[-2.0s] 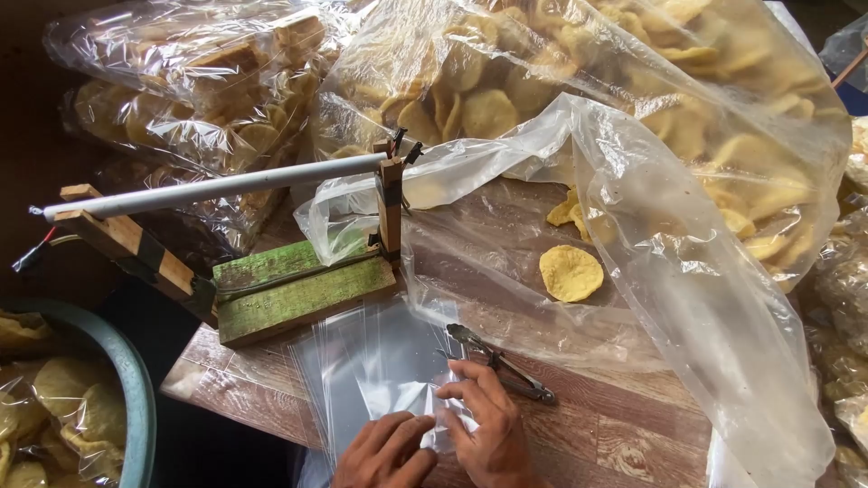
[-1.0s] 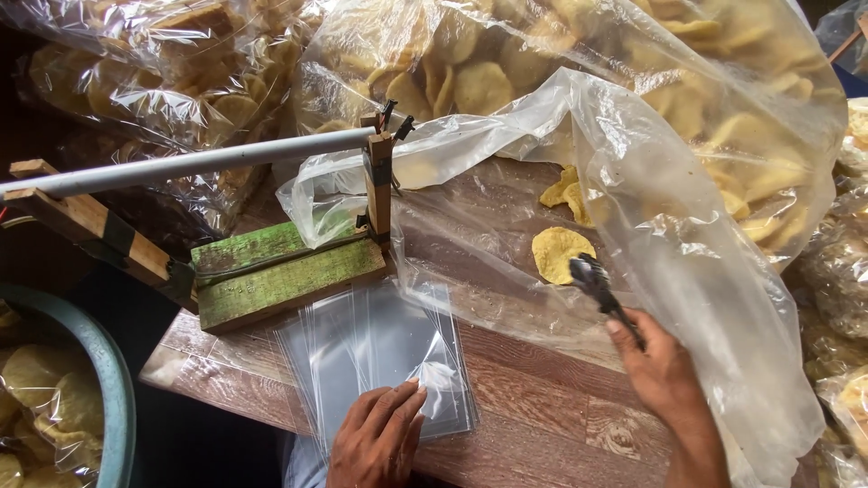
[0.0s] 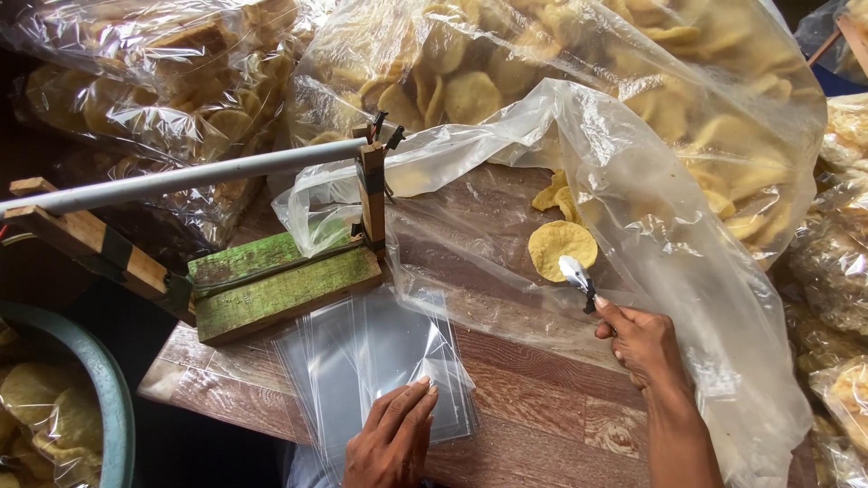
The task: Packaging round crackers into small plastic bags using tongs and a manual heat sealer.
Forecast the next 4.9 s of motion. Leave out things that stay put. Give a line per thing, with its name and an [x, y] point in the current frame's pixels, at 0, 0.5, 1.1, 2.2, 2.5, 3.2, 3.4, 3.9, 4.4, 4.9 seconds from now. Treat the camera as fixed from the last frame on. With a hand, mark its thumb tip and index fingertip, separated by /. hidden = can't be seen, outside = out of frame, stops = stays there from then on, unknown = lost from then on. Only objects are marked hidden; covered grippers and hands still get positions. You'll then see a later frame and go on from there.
black metal tongs: [589, 291] [588, 402] [558, 446] [572, 438] [553, 444] [555, 428] [540, 439] [546, 432] [544, 427] [525, 396]
small clear plastic bag: [414, 363] [424, 337] [460, 303] [459, 310] [471, 318] [463, 314] [464, 319] [471, 334] [485, 337] [492, 355]
round yellow cracker: [563, 251] [526, 351] [491, 409] [514, 387] [495, 397] [502, 382] [481, 394] [490, 390] [488, 387] [488, 343]
left hand: [430, 411]/[436, 389] [448, 376]/[452, 351] [441, 387]/[483, 355] [500, 403]/[493, 356] [505, 415]/[488, 353] [506, 437]/[492, 370] [506, 436]/[493, 368] [497, 440]/[487, 369] [494, 449]/[488, 381] [517, 450]/[509, 398]
right hand: [598, 304]/[598, 313] [618, 424]/[597, 409] [580, 462]/[562, 450] [589, 462]/[582, 440] [570, 469]/[560, 449] [572, 448]/[567, 432] [550, 458]/[544, 439] [563, 448]/[551, 435] [563, 441]/[549, 433] [540, 419]/[541, 408]

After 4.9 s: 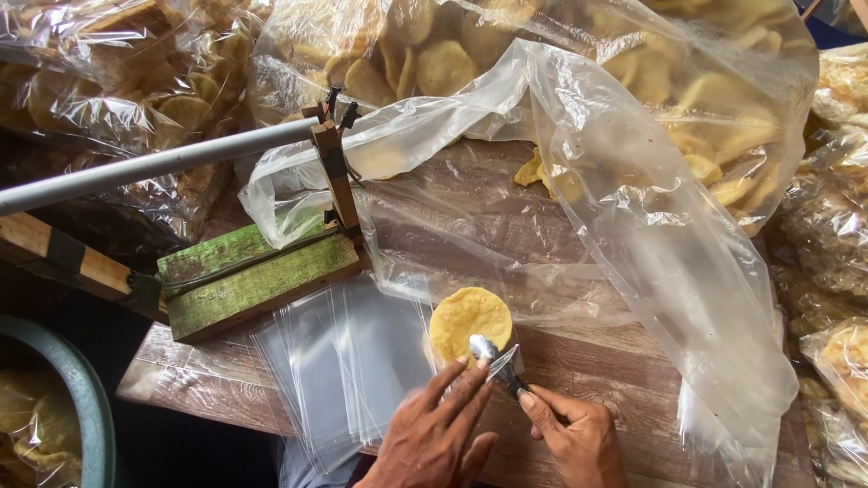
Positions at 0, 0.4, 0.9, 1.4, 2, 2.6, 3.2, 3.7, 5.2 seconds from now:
black metal tongs: [509, 378] [490, 363] [480, 416] [481, 364] [436, 187] [433, 189] [555, 328] [546, 338] [541, 342]
small clear plastic bag: [472, 339] [474, 339] [442, 390] [368, 353] [335, 349] [339, 349] [362, 337] stops
round yellow cracker: [471, 327] [459, 308] [416, 379] [335, 359] [311, 356] [318, 360] [333, 344] stops
round yellow cracker: hidden hidden hidden [368, 156] [368, 156] [382, 171] [491, 293] [475, 303] [464, 328]
left hand: [499, 433]/[490, 382] [538, 471]/[524, 411] [388, 363]/[381, 315] [331, 350]/[336, 342] [291, 344]/[304, 332] [299, 344]/[312, 337] [304, 327]/[325, 318] [313, 327]/[334, 323] [307, 328]/[327, 320]
right hand: [524, 400]/[527, 389] [503, 391]/[496, 392] [497, 437]/[492, 413] [497, 386]/[486, 372] [445, 186]/[454, 213] [443, 187]/[450, 215] [578, 349]/[564, 333] [563, 357]/[553, 335] [561, 356]/[546, 342]

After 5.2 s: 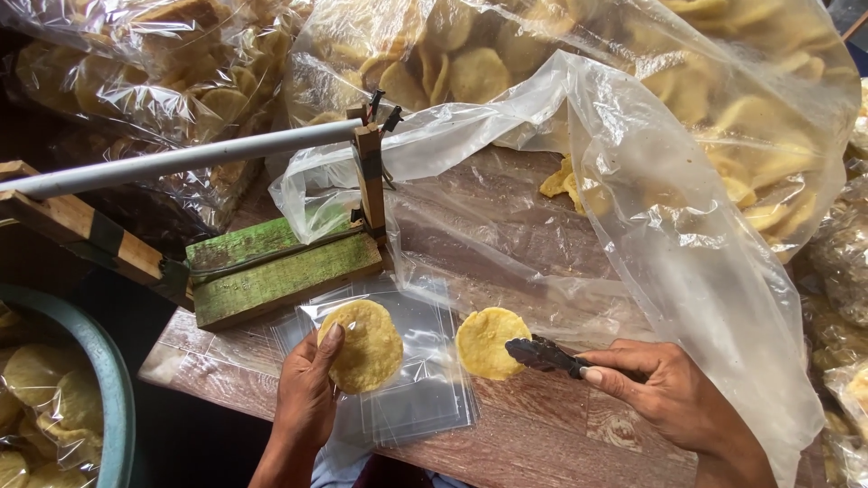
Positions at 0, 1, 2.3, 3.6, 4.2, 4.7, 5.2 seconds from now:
black metal tongs: [567, 362] [547, 356] [538, 390] [523, 397] [502, 391] [488, 403] [476, 390]
small clear plastic bag: [388, 346] [393, 346] [367, 352] [392, 365] [399, 372] [400, 378] [406, 378]
round yellow cracker: [359, 347] [371, 354] [333, 350] [360, 368] [371, 372] [378, 378] [381, 381]
round yellow cracker: [492, 343] [477, 335] [455, 360] [444, 366] [434, 366] [426, 380] [419, 375]
left hand: [333, 330]/[352, 323] [354, 337]/[369, 322] [309, 339]/[324, 330] [341, 360]/[352, 346] [367, 358]/[379, 344] [371, 353]/[402, 336] [391, 381]/[405, 350]
right hand: [588, 378]/[571, 362] [565, 372]/[554, 355] [555, 419]/[553, 372] [541, 419]/[531, 380] [519, 412]/[512, 373] [500, 420]/[492, 388] [484, 408]/[472, 387]

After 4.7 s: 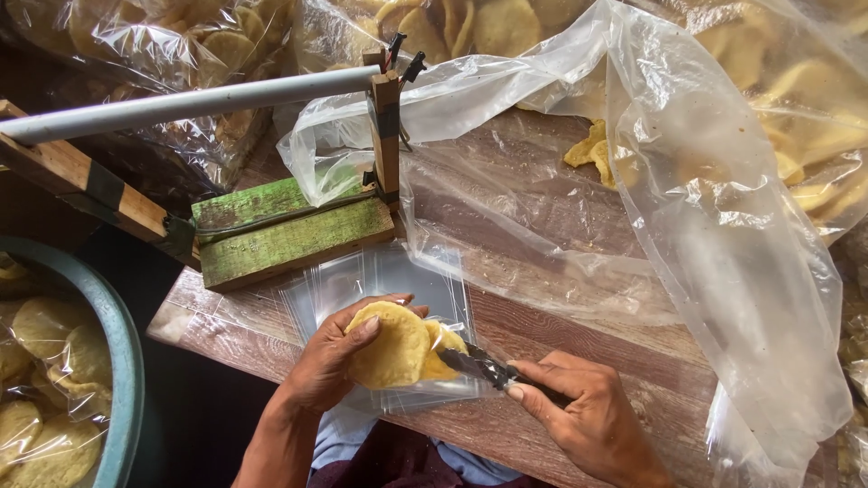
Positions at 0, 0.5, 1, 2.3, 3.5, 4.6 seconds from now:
black metal tongs: [499, 375] [489, 363] [633, 225] [630, 282] [586, 341] [547, 342]
small clear plastic bag: [410, 346] [415, 346] [386, 311] [403, 312] [395, 322] [404, 330]
round yellow cracker: [387, 344] [389, 348] [355, 321] [365, 323] [357, 325] [367, 334]
round yellow cracker: [437, 350] [429, 344] [400, 310] [408, 310] [398, 314] [415, 328]
round yellow cracker: hidden hidden [611, 158] [573, 249] [521, 314] [482, 330]
left hand: [380, 320]/[412, 304] [400, 348]/[414, 318] [355, 310]/[361, 297] [339, 295]/[364, 292] [324, 299]/[360, 285] [338, 308]/[380, 290]
right hand: [511, 393]/[503, 361] [495, 380]/[483, 358] [626, 240]/[653, 224] [665, 309]/[645, 325] [619, 358]/[598, 340] [577, 355]/[558, 338]

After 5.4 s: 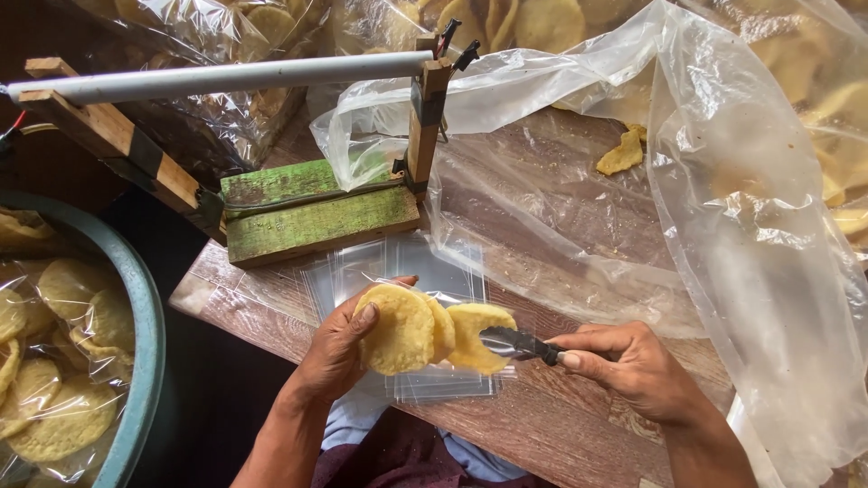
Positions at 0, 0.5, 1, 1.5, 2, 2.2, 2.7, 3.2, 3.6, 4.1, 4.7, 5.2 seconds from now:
black metal tongs: [542, 351] [515, 341] [585, 295] [533, 326] stops
small clear plastic bag: [434, 331] [439, 332] [400, 286] [431, 299] [463, 310] [508, 312] [500, 310] [474, 320] [463, 331] [459, 307] [426, 298] [339, 248]
round yellow cracker: [396, 329] [392, 333] [362, 305] [403, 328] [436, 340] [490, 342] [493, 346] [470, 359] [458, 371] [455, 336] [425, 327] [339, 264]
round yellow cracker: [439, 328] [435, 328] [396, 289] [427, 304] [453, 316] [500, 323] [498, 328] [471, 334] [461, 342] [457, 320] [425, 310] [340, 250]
round yellow cracker: [479, 338] [459, 327] [421, 275] [450, 276] [478, 289] [513, 296] [504, 307] [475, 307] [464, 311] [459, 299] [424, 290] [342, 236]
left hand: [373, 306]/[415, 285] [400, 336]/[411, 306] [362, 299]/[378, 270] [390, 324]/[407, 282] [423, 349]/[432, 294] [421, 356]/[410, 287] [475, 303]/[472, 254] [432, 266]/[446, 261] [435, 268]/[423, 259] [437, 279]/[444, 255] [390, 278]/[393, 244] [295, 229]/[294, 223]
right hand: [564, 360]/[545, 344] [533, 351]/[513, 338] [598, 319]/[594, 299] [523, 315]/[525, 299] [544, 293]/[547, 287] [583, 296]/[582, 293] [560, 311]/[565, 302] [547, 293]/[551, 286] [531, 296]/[524, 297] [516, 303]/[523, 273] [485, 283]/[484, 248] [400, 217]/[397, 214]

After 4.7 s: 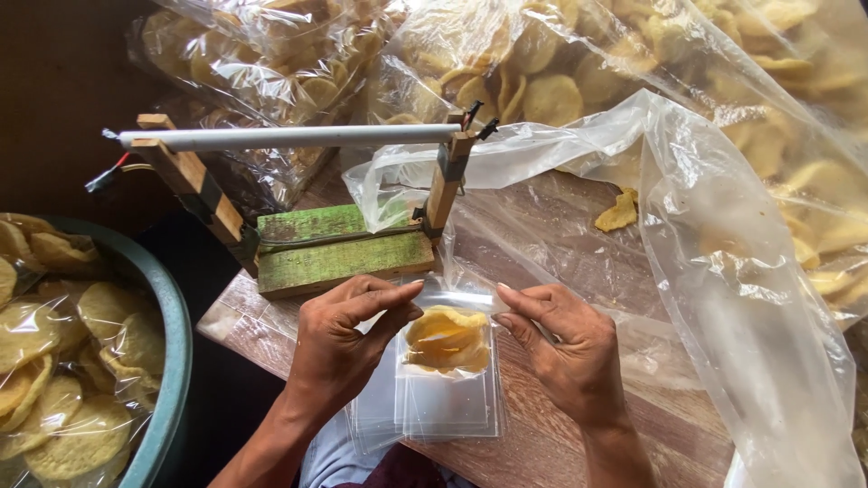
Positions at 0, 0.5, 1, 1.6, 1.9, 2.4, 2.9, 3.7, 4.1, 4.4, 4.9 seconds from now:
small clear plastic bag: [448, 332] [376, 284] [328, 267] [322, 246] [323, 238] [323, 226] stops
round yellow cracker: [446, 358] [374, 297] [331, 301] [328, 283] [327, 272] [328, 261] [326, 260] [330, 263] [330, 260] [330, 272] [329, 265]
round yellow cracker: [446, 343] [376, 285] [329, 271] [324, 253] [325, 245] [324, 233] [322, 232] [325, 234] [323, 231] [326, 243] [324, 235]
round yellow cracker: [446, 324] [379, 273] [325, 244] [319, 224] [318, 214] [318, 202] [315, 200] [318, 203] [314, 200] [320, 212] [317, 203]
left hand: [416, 312]/[423, 282] [340, 265]/[339, 260] [275, 213]/[287, 224] [258, 189]/[273, 199] [254, 182]/[269, 191] [252, 168]/[267, 178] [248, 166]/[263, 174] [250, 170]/[264, 178] [249, 171]/[262, 177] [256, 176]/[270, 184] [253, 165]/[267, 172]
right hand: [500, 321]/[500, 289] [429, 259]/[426, 256] [386, 208]/[384, 216] [385, 187]/[385, 191] [384, 181]/[382, 185] [385, 168]/[385, 171] [383, 167]/[384, 168] [383, 167]/[383, 170] [376, 163]/[379, 167] [387, 182]/[387, 183] [387, 174]/[389, 173]

